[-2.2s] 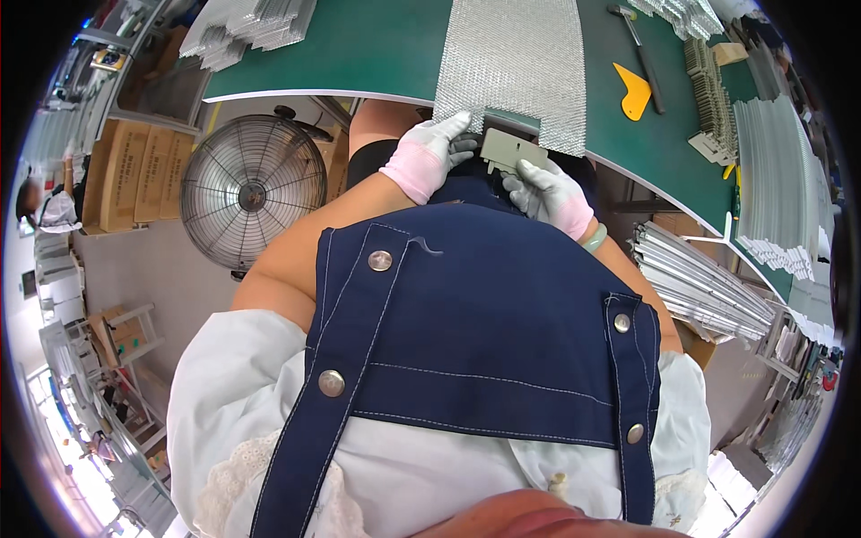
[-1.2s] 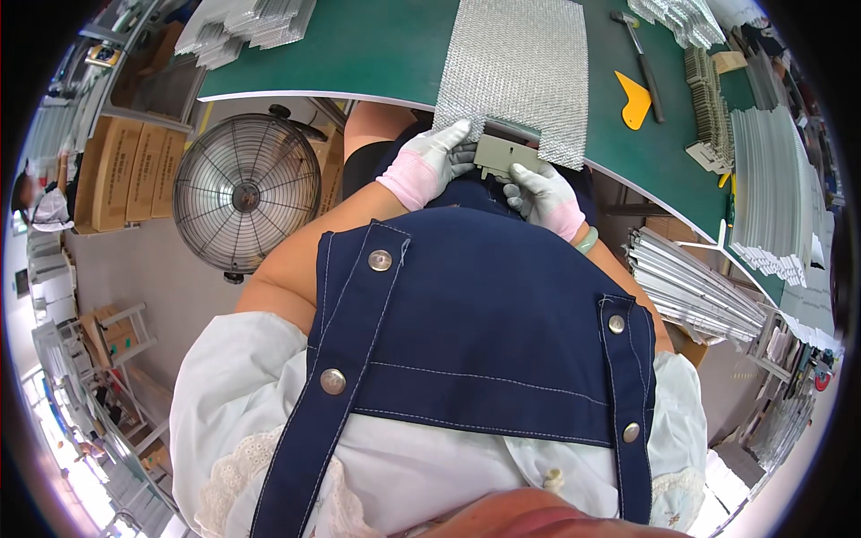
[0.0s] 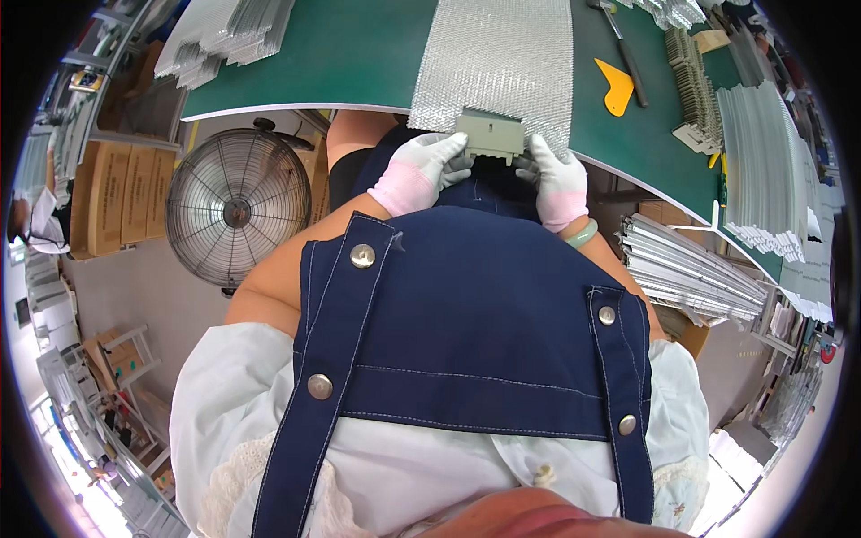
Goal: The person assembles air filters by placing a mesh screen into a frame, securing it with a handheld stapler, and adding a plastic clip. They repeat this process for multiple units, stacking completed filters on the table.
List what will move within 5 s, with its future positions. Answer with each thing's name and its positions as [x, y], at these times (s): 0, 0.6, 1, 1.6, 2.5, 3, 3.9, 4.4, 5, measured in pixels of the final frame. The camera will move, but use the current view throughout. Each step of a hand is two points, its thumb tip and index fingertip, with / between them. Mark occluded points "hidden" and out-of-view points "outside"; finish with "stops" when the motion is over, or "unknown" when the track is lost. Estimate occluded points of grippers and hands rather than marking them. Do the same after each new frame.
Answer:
silver mesh screen: [496, 56] [505, 59] [505, 59] [501, 84] [504, 60] [530, 52] [506, 50] stops
gray-green plastic clip: [490, 136] [497, 127] [499, 126] [509, 153] [520, 139] [562, 133] [522, 142] [496, 149] [496, 149]
aluminum frame strip: hidden hidden hidden hidden hidden hidden [645, 170] [590, 252] [563, 216]
left hand: [460, 134]/[466, 143] [490, 101]/[510, 69] [512, 109]/[513, 64] [498, 125]/[518, 89] [471, 153]/[521, 118] [536, 167]/[567, 106] [486, 1]/[541, 16] [444, 128]/[422, 100] [437, 150]/[419, 159]
right hand: [537, 134]/[531, 135] [495, 133]/[479, 147] [504, 129]/[485, 147] [513, 151]/[498, 168] [631, 244]/[636, 254] [626, 286]/[612, 289] [711, 244]/[713, 229] [575, 202]/[618, 134] [559, 169]/[582, 139]

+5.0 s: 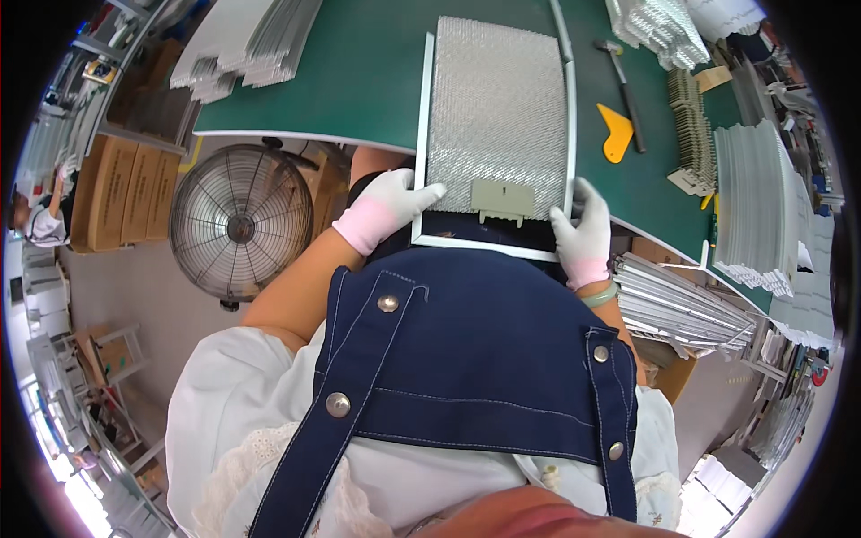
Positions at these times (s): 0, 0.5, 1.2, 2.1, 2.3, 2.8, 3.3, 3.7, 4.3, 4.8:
silver mesh screen: [499, 112] [499, 112] [499, 112] [505, 123] [502, 121] [499, 132] [503, 134] stops
gray-green plastic clip: [502, 198] [502, 198] [502, 198] [503, 196] [500, 189] [493, 200] [495, 202] [501, 206] [501, 207] [493, 222]
aluminum frame strip: [556, 257] [554, 263] [554, 263] [550, 253] [547, 243] [552, 238] [551, 240] [558, 242] [555, 242] [555, 263]
left hand: [441, 189]/[423, 196] [420, 189]/[421, 197] [414, 196]/[418, 204] [430, 180]/[434, 178] [429, 165]/[438, 157] [442, 165]/[448, 162] [443, 161]/[445, 158] [454, 172]/[465, 172] [449, 169]/[449, 165] [436, 172]/[438, 165]
right hand: [555, 211]/[579, 182] [561, 221]/[558, 214] [552, 227]/[543, 235] [557, 209]/[548, 202] [553, 198]/[549, 189] [549, 193]/[542, 188] [559, 196]/[551, 187] [566, 196]/[556, 188] [563, 197]/[556, 189] [561, 208]/[546, 198]

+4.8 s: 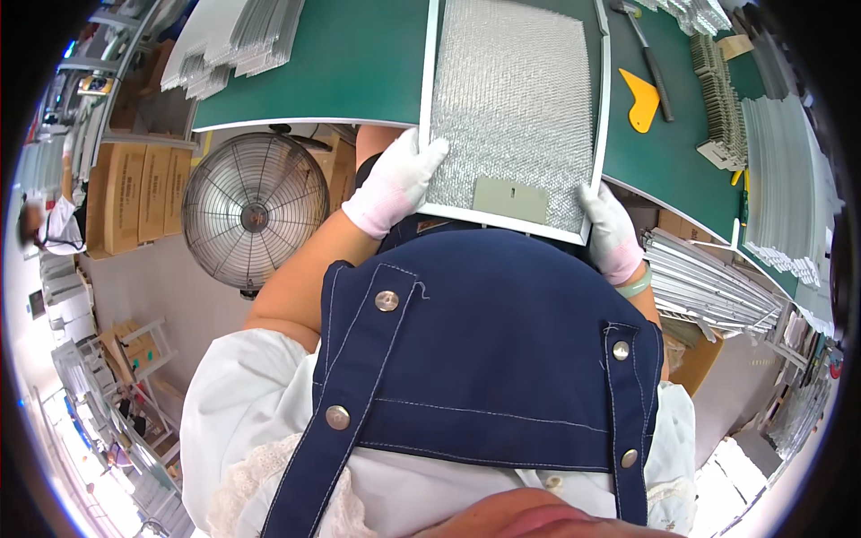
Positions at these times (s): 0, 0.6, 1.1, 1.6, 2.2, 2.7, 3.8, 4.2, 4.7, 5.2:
silver mesh screen: [514, 108] [541, 88] [555, 78] [565, 61] [587, 43] [613, 50] [556, 179] [541, 187] [528, 188] [520, 177]
gray-green plastic clip: [510, 199] [514, 208] [523, 218] [519, 219] [517, 221] [616, 242] [696, 291] [682, 284] [677, 286] [668, 291]
aluminum frame strip: [580, 239] [587, 258] [602, 261] [608, 254] [620, 258] [704, 271] [752, 268] [701, 296] [694, 299] [758, 214]
left hand: [446, 145]/[449, 137] [456, 104]/[464, 103] [462, 90]/[472, 72] [466, 23]/[469, 13] outside outside [611, 109]/[583, 67] [605, 110]/[574, 72] [527, 82]/[499, 55] [510, 77]/[494, 54]
right hand: [585, 180]/[568, 168] [603, 181]/[591, 156] [636, 154]/[624, 133] [632, 160]/[627, 128] [642, 183]/[645, 129] [719, 173]/[692, 114] [676, 162]/[666, 127] [642, 120]/[674, 133] [632, 120]/[661, 133] [559, 78]/[587, 75]

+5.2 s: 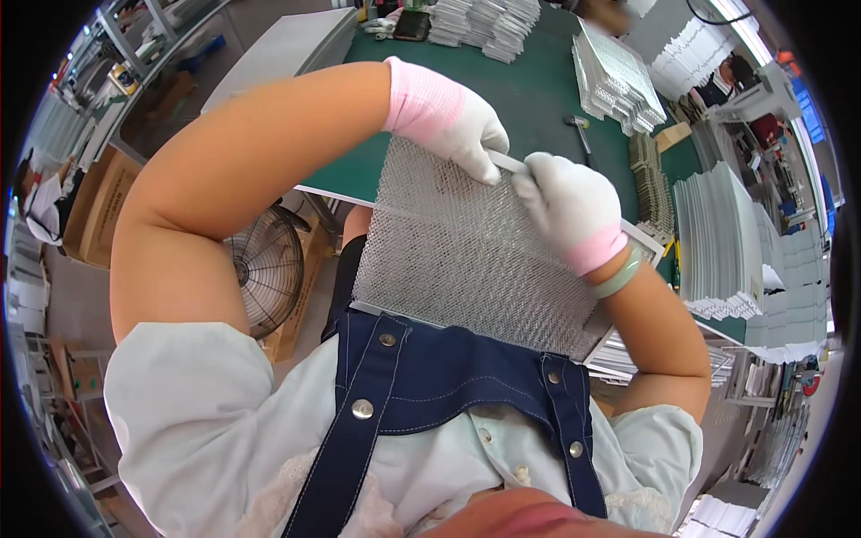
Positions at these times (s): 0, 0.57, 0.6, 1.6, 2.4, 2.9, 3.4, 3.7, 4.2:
silver mesh screen: [484, 252] [470, 250] [468, 251] [514, 228] [547, 91] [540, 100] [546, 115] [558, 125] [518, 345]
gray-green plastic clip: [596, 320] [588, 314] [587, 314] [589, 326] [496, 212] [486, 224] [490, 203] [490, 206] [490, 226]
aluminum frame strip: [658, 250] [638, 240] [636, 240] [618, 309] [559, 236] [550, 249] [538, 225] stops
left hand: [485, 179]/[476, 163] [443, 157]/[434, 154] [441, 159]/[432, 159] [432, 269]/[449, 250] outside outside [534, 35]/[548, 19] [503, 146]/[497, 132] [453, 280]/[471, 260]
right hand: [516, 181]/[535, 179] [507, 179]/[518, 184] [504, 179]/[514, 186] [586, 188]/[585, 195] [619, 146]/[610, 119] [603, 160]/[598, 137] [591, 147]/[590, 132] [546, 210]/[548, 180] [531, 235]/[532, 217]

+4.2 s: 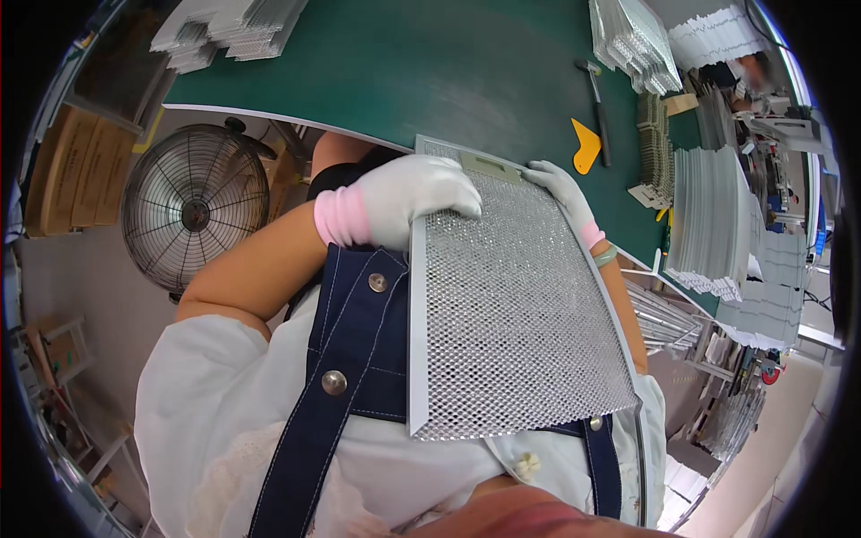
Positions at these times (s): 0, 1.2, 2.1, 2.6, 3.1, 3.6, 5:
silver mesh screen: [511, 303] [575, 70] [606, 59] [612, 65] [605, 55] [559, 122] [566, 126]
gray-green plastic clip: [490, 168] [502, 149] [557, 143] [561, 146] [560, 144] [484, 239] [496, 239]
aluminum frame strip: [545, 180] [559, 176] [608, 181] [614, 188] [613, 182] [552, 267] [560, 267]
left hand: [450, 231]/[472, 210] [562, 15]/[568, 0] outside outside outside [565, 6]/outside [568, 13]/outside
right hand: [529, 181]/[531, 161] [524, 175]/[531, 147] [710, 75]/[758, 76] [725, 99]/[738, 61] [705, 60]/[708, 25] [662, 91]/[653, 66] [669, 110]/[667, 86]

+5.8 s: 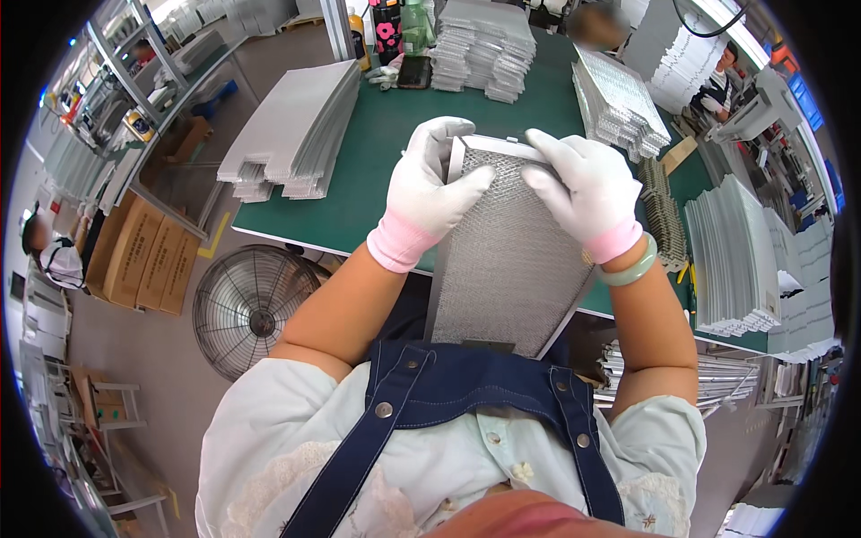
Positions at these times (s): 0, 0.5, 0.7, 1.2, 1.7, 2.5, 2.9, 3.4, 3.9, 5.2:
silver mesh screen: [509, 252] [623, 185] [534, 112] [542, 151] [540, 152] [540, 154] [542, 152] [551, 149] [565, 163] [567, 166]
gray-green plastic clip: [487, 346] [510, 238] [517, 197] [527, 116] [524, 116] [523, 118] [525, 116] [535, 109] [548, 118] [551, 123]
aluminum frame strip: [541, 355] [686, 127] [553, 92] [532, 93] [539, 105] [542, 113] [533, 100] [532, 64] [557, 80] [568, 96]
black-handled mallet: [623, 239] [623, 239] [611, 218] [594, 192] [668, 225] [653, 256] [650, 208] [631, 225] stops
gray handheld power stapler: [753, 112] [753, 112] [753, 112] [753, 112] [753, 112] [753, 112] [753, 112] [771, 112] [750, 169] [690, 174]
left hand: [487, 171]/[464, 125] [637, 141]/[655, 92] [614, 246]/[625, 195] [589, 247]/[587, 216] [595, 245]/[592, 211] [600, 249]/[594, 211] [596, 246]/[593, 215] [597, 251]/[599, 219] [629, 252]/[621, 225] [633, 249]/[633, 221]
right hand: [531, 171]/[534, 141] [677, 171]/[686, 145] [593, 255]/[603, 232] [591, 205]/[607, 206] [679, 256]/[682, 242] [689, 278]/[684, 246] [652, 253]/[655, 238] [767, 98]/[769, 85] [784, 81]/[778, 69] [723, 90]/[698, 69]

